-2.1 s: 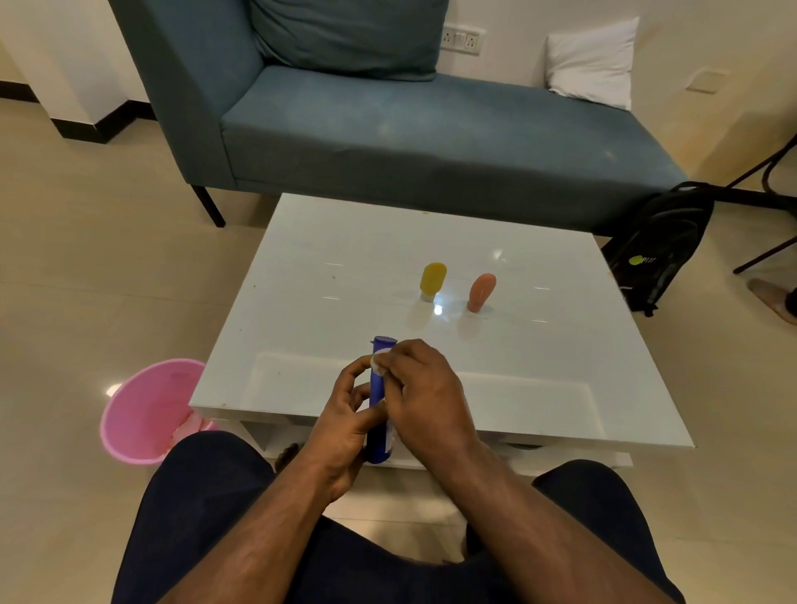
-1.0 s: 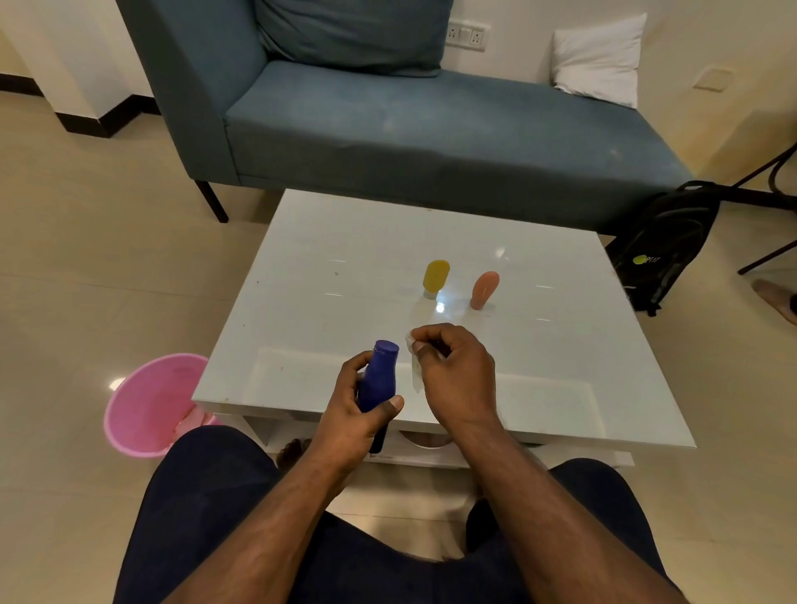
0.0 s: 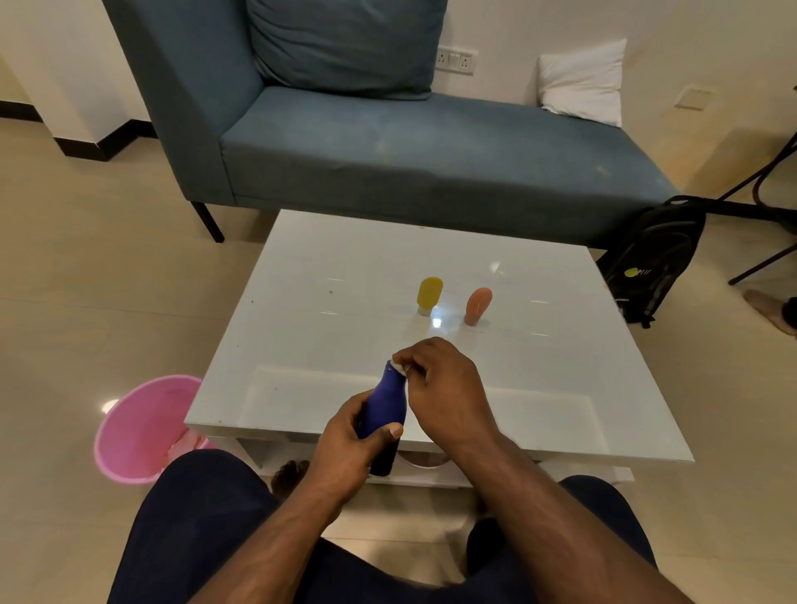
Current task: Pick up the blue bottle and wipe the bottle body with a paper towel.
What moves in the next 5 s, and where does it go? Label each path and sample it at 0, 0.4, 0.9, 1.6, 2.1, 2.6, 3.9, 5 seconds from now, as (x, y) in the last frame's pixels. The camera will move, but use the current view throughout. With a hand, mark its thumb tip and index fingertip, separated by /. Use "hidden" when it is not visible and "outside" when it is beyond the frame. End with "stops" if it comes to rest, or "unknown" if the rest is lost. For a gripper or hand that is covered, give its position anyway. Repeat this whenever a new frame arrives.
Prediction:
blue bottle: (385, 415) (376, 415) (375, 421) (371, 417) (364, 407) (373, 421) (364, 406) (343, 411)
white paper towel: (397, 367) (383, 357) (377, 383) (374, 382) (357, 425) (378, 383) (364, 429) (349, 427)
left hand: (401, 424)/(381, 390) (394, 406)/(378, 384) (349, 388)/(387, 405) (340, 386)/(382, 395) (328, 384)/(378, 391) (334, 385)/(388, 395) (348, 388)/(386, 404) (346, 401)/(362, 404)
right hand: (415, 363)/(398, 360) (396, 373)/(381, 358) (379, 401)/(376, 381) (373, 404)/(367, 390) (358, 443)/(351, 425) (378, 397)/(374, 378) (372, 442)/(356, 428) (366, 449)/(349, 437)

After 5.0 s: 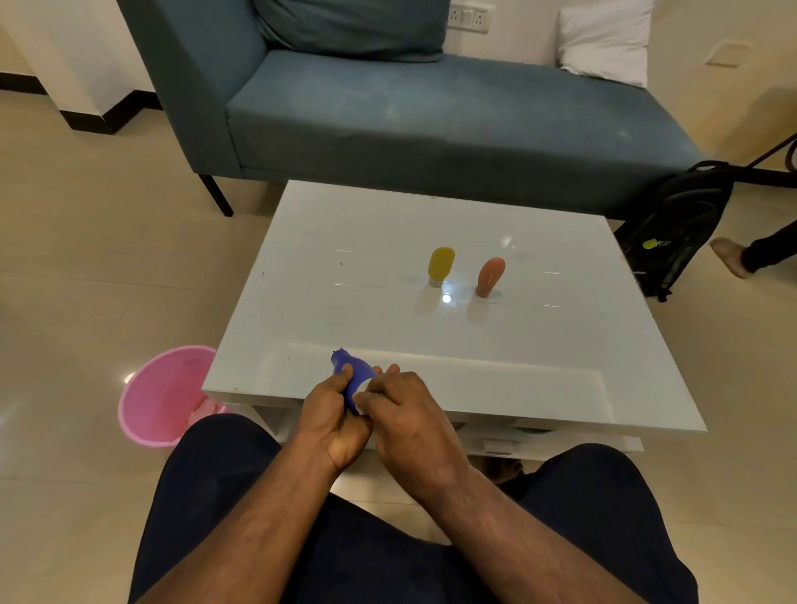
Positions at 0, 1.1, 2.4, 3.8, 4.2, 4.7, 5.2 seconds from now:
blue bottle: (355, 379) (361, 375) (382, 385) (391, 385) (394, 374) (422, 357) (424, 321)
white paper towel: (361, 392) (361, 393) (399, 341) (413, 351) (416, 354) (456, 334) (446, 299)
left hand: (358, 369)/(373, 372) (361, 351)/(380, 362) (393, 362)/(391, 344) (402, 404)/(395, 352) (405, 404)/(402, 356) (431, 378)/(429, 342) (438, 318)/(422, 314)
right hand: (378, 414)/(361, 402) (369, 393)/(360, 390) (405, 338)/(397, 335) (419, 348)/(407, 346) (427, 348)/(416, 345) (456, 321)/(453, 315) (451, 291)/(453, 284)

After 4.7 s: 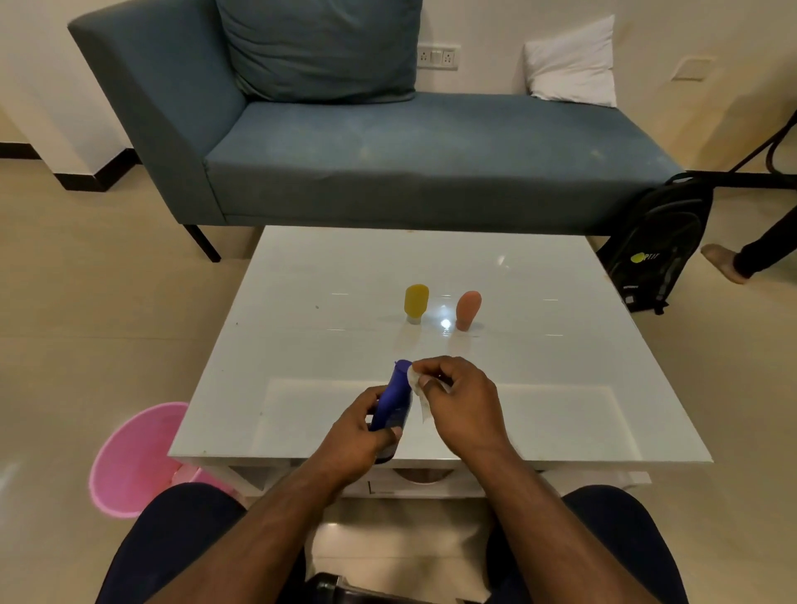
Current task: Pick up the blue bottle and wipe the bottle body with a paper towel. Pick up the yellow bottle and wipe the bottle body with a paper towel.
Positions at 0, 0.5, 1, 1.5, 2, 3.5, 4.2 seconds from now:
blue bottle: (391, 408) (395, 366) (385, 335) (364, 320) (360, 298) stops
white paper towel: (418, 386) (412, 345) (390, 307) (391, 338) (406, 358) (416, 361) (433, 356)
left hand: (401, 432)/(397, 392) (408, 364)/(394, 359) (384, 333)/(382, 327) (360, 331)/(353, 310) (349, 313)/(354, 290) (361, 339)/(360, 337) (423, 314)/(409, 302)
right hand: (417, 372)/(414, 365) (416, 336)/(419, 328) (394, 307)/(390, 305) (396, 336)/(396, 328) (408, 351)/(407, 344) (419, 350)/(419, 346) (436, 350)/(436, 341)

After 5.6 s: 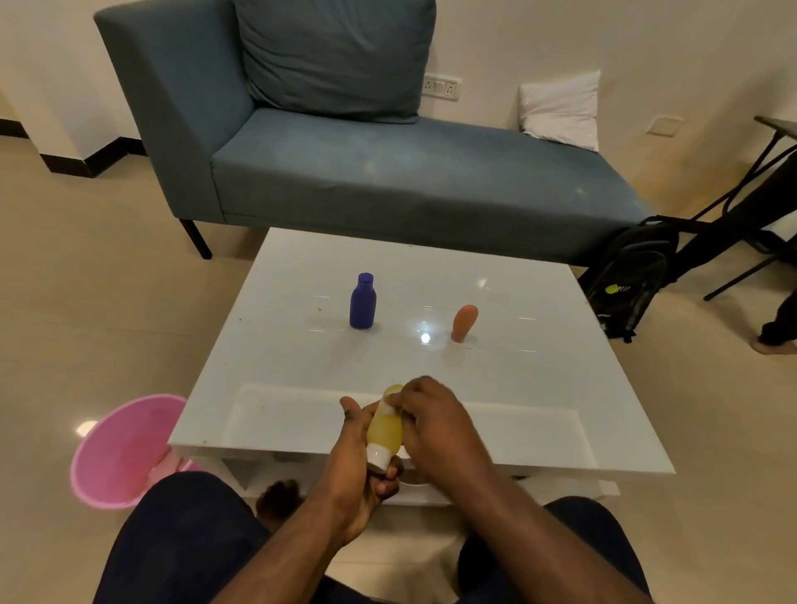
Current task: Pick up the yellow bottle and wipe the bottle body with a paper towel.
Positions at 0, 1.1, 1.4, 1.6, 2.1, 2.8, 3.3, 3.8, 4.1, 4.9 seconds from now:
yellow bottle with white cap: (385, 431) (374, 420) (375, 422) (377, 421) (382, 427) (377, 428) (377, 421) (372, 419) (371, 417) (377, 430)
white paper towel: (389, 405) (367, 429) (376, 413) (384, 402) (389, 385) (377, 413) (370, 426) (378, 419) (382, 405) (380, 395)
right hand: (392, 415)/(386, 392) (376, 456)/(365, 425) (382, 436)/(373, 408) (393, 415)/(383, 394) (392, 401)/(385, 376) (384, 423)/(377, 398) (380, 436)/(369, 414) (391, 428)/(377, 414) (395, 415)/(380, 407) (393, 399)/(379, 391)

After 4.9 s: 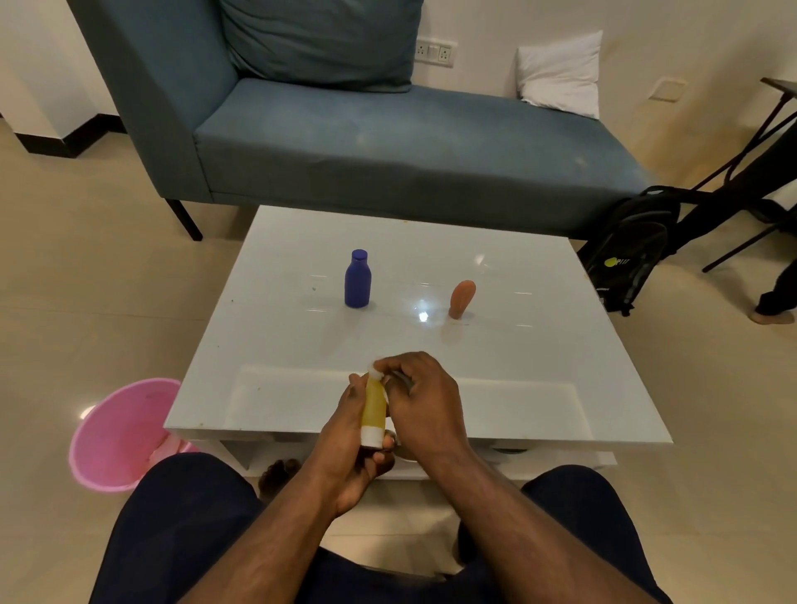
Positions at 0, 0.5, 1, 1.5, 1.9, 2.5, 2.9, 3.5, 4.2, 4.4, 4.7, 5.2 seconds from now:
yellow bottle with white cap: (374, 408) (365, 405) (366, 407) (365, 407) (365, 405) (365, 404) (363, 408) (365, 411) (369, 409) (370, 409) (359, 404) (358, 403)
white paper towel: (376, 372) (369, 378) (367, 380) (362, 381) (363, 386) (368, 374) (362, 378) (361, 386) (373, 378) (377, 371) (364, 396) (349, 410)
left hand: (362, 376)/(390, 390) (355, 375)/(393, 389) (359, 379)/(392, 393) (360, 378)/(393, 388) (357, 376)/(391, 389) (349, 373)/(390, 389) (351, 374)/(391, 389) (332, 375)/(391, 389) (355, 371)/(394, 394) (358, 370)/(392, 394) (343, 367)/(384, 372) (323, 372)/(381, 374)
right hand: (390, 376)/(375, 369) (379, 389)/(365, 377) (380, 384)/(369, 371) (373, 393)/(362, 374) (369, 400)/(358, 384) (377, 386)/(368, 373) (371, 394)/(360, 376) (371, 410)/(359, 380) (385, 393)/(370, 378) (392, 377)/(376, 366) (377, 410)/(362, 390) (361, 429)/(346, 402)

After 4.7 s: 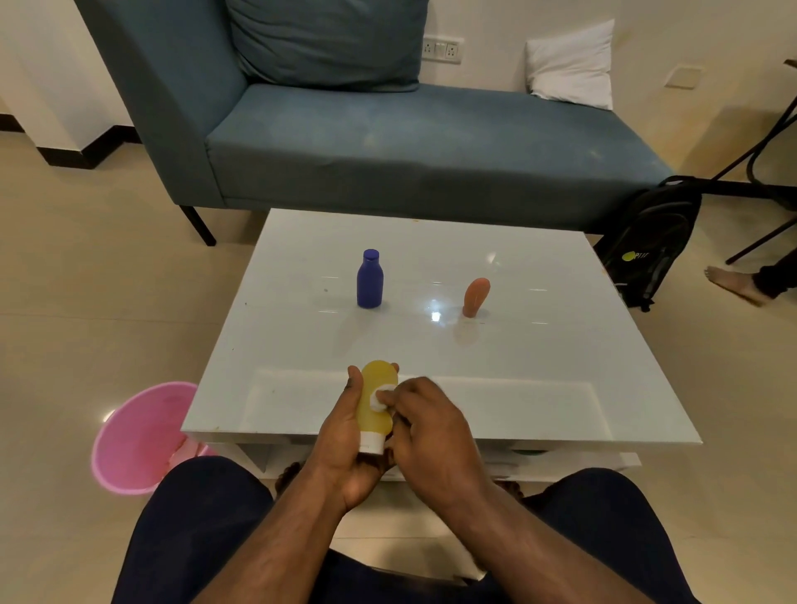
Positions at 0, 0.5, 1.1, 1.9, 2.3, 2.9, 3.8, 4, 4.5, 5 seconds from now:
yellow bottle with white cap: (375, 406) (373, 405) (379, 409) (377, 406) (377, 405) (391, 407) (398, 411) (396, 417) (390, 408) (387, 396)
white paper towel: (380, 397) (365, 412) (380, 389) (385, 385) (385, 377) (391, 363) (399, 366) (394, 375) (390, 378) (383, 416)
left hand: (357, 368)/(399, 372) (337, 374)/(396, 375) (364, 377)/(404, 380) (362, 377)/(395, 386) (366, 374)/(395, 382) (380, 382)/(406, 381) (387, 386)/(404, 379) (385, 388)/(408, 387) (377, 382)/(409, 384) (363, 378)/(405, 386)
right hand: (393, 412)/(378, 392) (377, 431)/(361, 404) (382, 408)/(371, 387) (397, 393)/(382, 382) (398, 382)/(385, 370) (398, 373)/(389, 354) (407, 374)/(400, 356) (399, 381)/(392, 363) (397, 395)/(390, 375) (389, 440)/(377, 418)

